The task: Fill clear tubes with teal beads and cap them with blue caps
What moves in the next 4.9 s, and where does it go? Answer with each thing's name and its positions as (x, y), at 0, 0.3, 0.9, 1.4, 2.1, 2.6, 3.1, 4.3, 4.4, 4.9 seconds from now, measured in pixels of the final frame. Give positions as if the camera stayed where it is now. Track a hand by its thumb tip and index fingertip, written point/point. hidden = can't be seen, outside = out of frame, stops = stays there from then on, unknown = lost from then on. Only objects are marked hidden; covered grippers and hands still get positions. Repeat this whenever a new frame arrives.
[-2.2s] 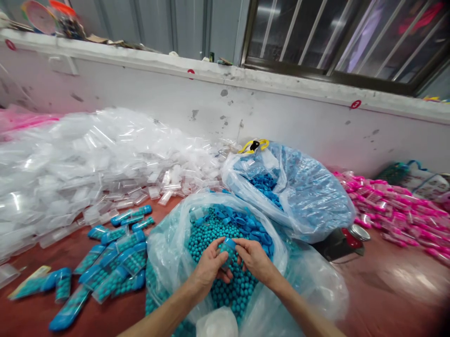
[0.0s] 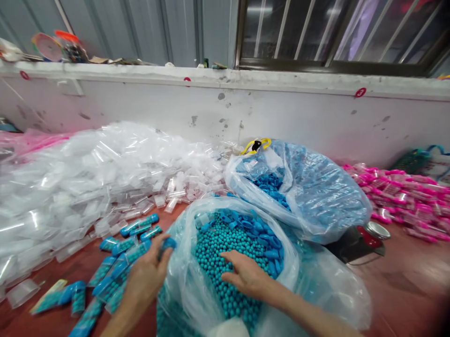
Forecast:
clear plastic tube: (203, 222) (203, 222) (215, 239) (226, 256) (226, 256) (231, 270) hidden (227, 267) (227, 266) (239, 263)
left hand: (170, 249)/(171, 238) (178, 252)/(183, 242) (170, 261)/(183, 251) (217, 246)/(218, 234) (223, 242)/(219, 247) (230, 274)/(235, 263) (243, 268)/(243, 266) (238, 267)/(234, 264) (239, 268)/(234, 267) (244, 256)/(243, 257)
right hand: (224, 279)/(219, 255) (205, 239)/(202, 242) (202, 251)/(201, 250) (233, 237)/(229, 230) (235, 262)/(235, 264) (239, 276)/(230, 275) (251, 245)/(250, 239) (246, 251)/(238, 243) (249, 250)/(242, 243) (253, 253)/(245, 244)

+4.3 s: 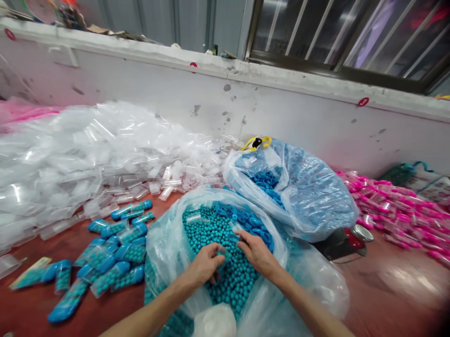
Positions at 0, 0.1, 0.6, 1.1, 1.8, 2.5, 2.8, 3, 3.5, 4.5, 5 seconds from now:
clear plastic tube: (219, 256) (218, 255) (231, 253) (228, 258) (227, 264) (225, 268) (224, 267) (224, 269) (226, 273) (220, 266) (224, 273)
blue cap: hidden hidden (240, 240) (236, 245) (230, 249) (229, 254) (230, 254) (230, 259) (232, 260) (223, 250) (223, 257)
left hand: (229, 257)/(225, 254) (229, 258)/(225, 257) (236, 247)/(234, 248) (236, 251)/(233, 242) (234, 251)/(234, 243) (234, 259)/(233, 247) (232, 261)/(232, 245) (232, 266)/(234, 249) (233, 265)/(235, 255) (230, 259)/(227, 240) (232, 258)/(231, 256)
right hand: (237, 243)/(231, 235) (241, 242)/(234, 235) (244, 245)/(238, 235) (242, 248)/(234, 241) (243, 258)/(230, 249) (240, 265)/(230, 257) (236, 260)/(232, 271) (237, 264)/(239, 282) (238, 266)/(241, 283) (218, 293)/(226, 240) (214, 288)/(224, 247)

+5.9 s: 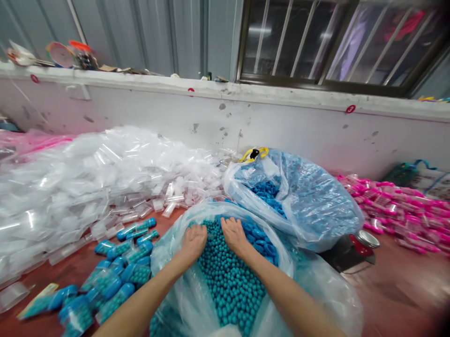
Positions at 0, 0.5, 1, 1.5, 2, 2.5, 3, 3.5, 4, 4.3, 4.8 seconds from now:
clear plastic tube: (196, 225) (207, 235) (220, 247) (236, 262) (238, 268) (234, 270) (233, 276) (233, 273) (230, 279) (233, 284) (232, 277)
blue cap: hidden hidden (252, 248) (244, 247) (240, 254) (236, 256) (235, 262) (236, 258) (234, 264) stops
left hand: (203, 235)/(206, 230) (209, 239)/(212, 231) (250, 271)/(252, 272) (240, 257)/(240, 254) (244, 263)/(242, 254) (240, 262)/(237, 249) (239, 265)/(238, 257) (241, 263)/(237, 251) (231, 261)/(235, 255) (235, 264)/(234, 262) (240, 277)/(236, 256)
right hand: (226, 229)/(221, 224) (242, 227)/(238, 216) (254, 252)/(247, 248) (250, 251)/(241, 241) (246, 255)/(236, 254) (244, 258)/(234, 263) (246, 273)/(235, 267) (238, 269)/(232, 248) (227, 296)/(228, 252) (229, 303)/(226, 258) (231, 304)/(233, 254)

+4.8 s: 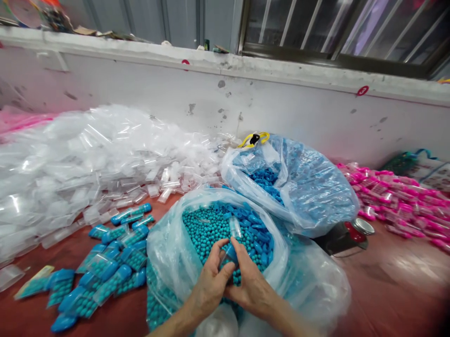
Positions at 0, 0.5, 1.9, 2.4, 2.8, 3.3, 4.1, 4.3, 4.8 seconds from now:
clear plastic tube: (226, 263) (229, 268) (211, 265) hidden hidden hidden hidden hidden hidden
blue cap: (229, 250) (229, 253) (209, 249) hidden hidden hidden hidden hidden hidden
clear plastic tube: (235, 227) (235, 227) (235, 227) (232, 221) (229, 243) (229, 248) (229, 256) (223, 255) (216, 258)
left hand: (234, 262)/(231, 242) (235, 254)/(233, 251) (215, 250)/(214, 248) (169, 233)/(171, 219) (219, 248)/(227, 242) (230, 280)/(227, 279) (233, 250)/(228, 250) (227, 248)/(224, 251) (224, 250)/(219, 255)
right hand: (225, 287)/(229, 241) (219, 287)/(226, 245) (204, 289)/(208, 245) (234, 233)/(235, 218) (235, 250)/(232, 249) (243, 227)/(239, 213) (251, 242)/(247, 238) (255, 243)/(251, 246) (253, 238)/(251, 241)

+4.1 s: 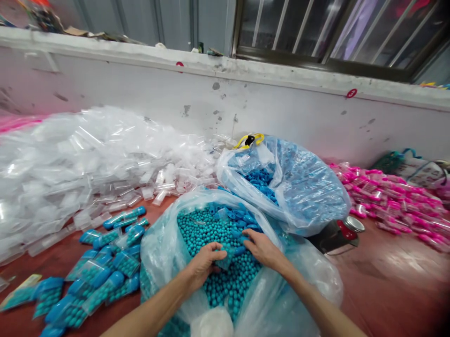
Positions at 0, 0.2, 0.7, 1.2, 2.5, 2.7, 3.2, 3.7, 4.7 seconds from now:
clear plastic tube: (224, 257) (218, 257) (211, 260) (212, 261) (216, 264) (214, 262) (217, 268) (216, 268) (197, 269)
blue cap: hidden hidden hidden hidden (220, 253) (219, 248) (217, 251) (215, 251) (196, 251)
left hand: (228, 252)/(223, 251) (222, 249)/(219, 253) (219, 251)/(215, 257) (219, 253)/(218, 255) (225, 258)/(222, 251) (222, 253)/(220, 242) (224, 254)/(222, 250) (223, 254)/(223, 250) (201, 251)/(204, 250)
right hand: (246, 242)/(243, 238) (250, 244)/(247, 246) (248, 239)/(246, 241) (245, 243)/(236, 233) (227, 251)/(224, 231) (216, 272)/(217, 238) (212, 286)/(216, 244) (209, 285)/(215, 244) (188, 301)/(198, 244)

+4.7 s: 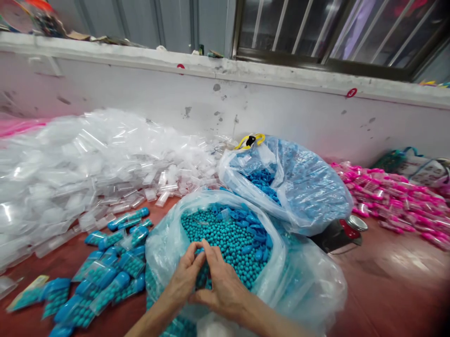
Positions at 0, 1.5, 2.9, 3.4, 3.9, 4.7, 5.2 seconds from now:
clear plastic tube: (226, 214) hidden (229, 257) (227, 259) (224, 258) (224, 264) (225, 263)
blue cap: hidden hidden (235, 243) (229, 245) (229, 246) (226, 250) (227, 250)
left hand: (205, 251)/(208, 251) (211, 245)/(216, 246) (236, 248)/(229, 250) (234, 252)/(232, 243) (231, 252)/(227, 240) (228, 254)/(229, 246) unknown
right hand: (192, 301)/(201, 245) (236, 234)/(236, 235) (242, 243)/(235, 239) (236, 244)/(232, 250) (238, 248)/(234, 246) (238, 259)/(228, 255) unknown

